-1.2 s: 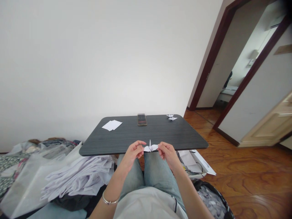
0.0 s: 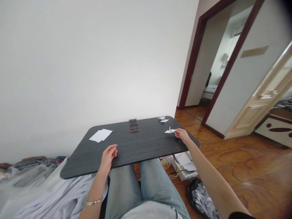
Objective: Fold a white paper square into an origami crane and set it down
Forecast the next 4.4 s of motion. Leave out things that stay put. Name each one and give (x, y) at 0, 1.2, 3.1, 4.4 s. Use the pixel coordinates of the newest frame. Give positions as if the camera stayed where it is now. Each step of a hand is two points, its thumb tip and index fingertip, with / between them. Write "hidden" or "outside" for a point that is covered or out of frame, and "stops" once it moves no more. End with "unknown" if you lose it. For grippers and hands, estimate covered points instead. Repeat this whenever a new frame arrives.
white origami crane: (170, 131) (167, 122) stops
left hand: (117, 147)/(118, 146) (121, 140)/(120, 140) (119, 141)/(119, 141) (127, 148)/(126, 141)
right hand: (174, 128)/(174, 129) (170, 118)/(170, 117) (172, 118)/(172, 118) (144, 143)/(144, 136)

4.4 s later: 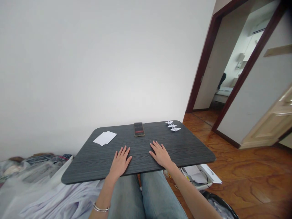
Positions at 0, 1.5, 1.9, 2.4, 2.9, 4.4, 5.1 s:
white paper square: (104, 139) (104, 139) (102, 139) (101, 139) (101, 140) (138, 164) (138, 160)
left hand: (131, 156)/(130, 148) (104, 144)/(102, 141) (103, 143)/(102, 143) (100, 143)/(101, 145) (99, 144)/(101, 143) (125, 164)/(132, 161) (134, 171)/(142, 165)

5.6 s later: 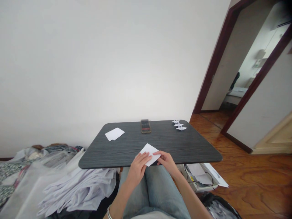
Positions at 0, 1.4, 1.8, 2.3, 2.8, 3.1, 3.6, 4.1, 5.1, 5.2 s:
white paper square: (149, 154) (148, 162) (148, 163) (149, 155) (150, 156) (150, 157) (150, 160) stops
left hand: (145, 164)/(152, 157) (136, 165)/(131, 153) (137, 166)/(138, 167) (137, 163)/(137, 167) (138, 161)/(136, 167) (140, 161)/(135, 166) (144, 162)/(143, 151) stops
right hand: (155, 158)/(153, 155) (162, 163)/(158, 161) (160, 166)/(158, 164) (161, 164)/(162, 168) (160, 159)/(161, 166) (161, 158)/(161, 164) (159, 162)/(161, 169) (159, 162)/(159, 159) stops

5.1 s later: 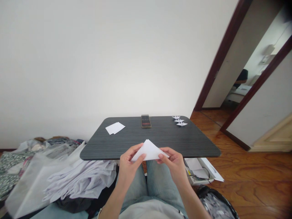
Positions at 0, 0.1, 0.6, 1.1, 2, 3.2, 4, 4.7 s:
white paper square: (149, 151) (148, 151) (149, 151) (147, 150) (147, 149) (147, 148) (145, 147) (144, 146)
left hand: (145, 154)/(143, 145) (145, 153)/(143, 144) (147, 155)/(144, 144) (147, 153)/(142, 142) (146, 153)/(140, 139) (142, 151)/(137, 158) (139, 149)/(135, 154) (138, 148)/(134, 154)
right hand: (158, 154)/(157, 151) (158, 155)/(157, 151) (159, 153)/(158, 156) (161, 151)/(160, 153) (163, 149)/(163, 153) (164, 150)/(164, 153) (164, 148)/(161, 151) (167, 147)/(164, 152)

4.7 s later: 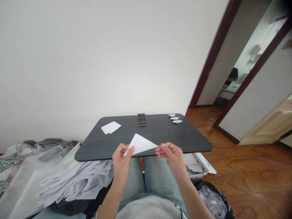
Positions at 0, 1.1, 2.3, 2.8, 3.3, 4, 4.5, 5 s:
white paper square: (140, 145) (141, 146) (145, 147) stops
left hand: (134, 147)/(129, 153) (136, 147)/(131, 153) (137, 149)/(131, 143) (136, 148)/(133, 148) (135, 146)/(131, 148) (135, 147)/(131, 147) (134, 147)/(129, 149) (133, 148)/(127, 145)
right hand: (162, 144)/(159, 149) (155, 146)/(153, 151) (152, 149)/(154, 154) (150, 150)/(150, 154) stops

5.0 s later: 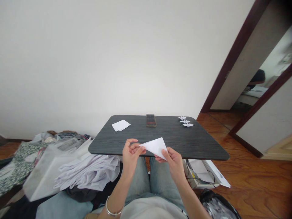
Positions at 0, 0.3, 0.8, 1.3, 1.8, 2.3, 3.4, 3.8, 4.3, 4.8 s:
left hand: (145, 146)/(138, 143) (146, 146)/(143, 145) (147, 146)/(144, 144) (149, 147)/(146, 142) (145, 145)/(143, 145) (143, 146)/(141, 146) (139, 143)/(137, 140) (145, 145)/(144, 146) (141, 143)/(145, 144) (149, 147)/(143, 142)

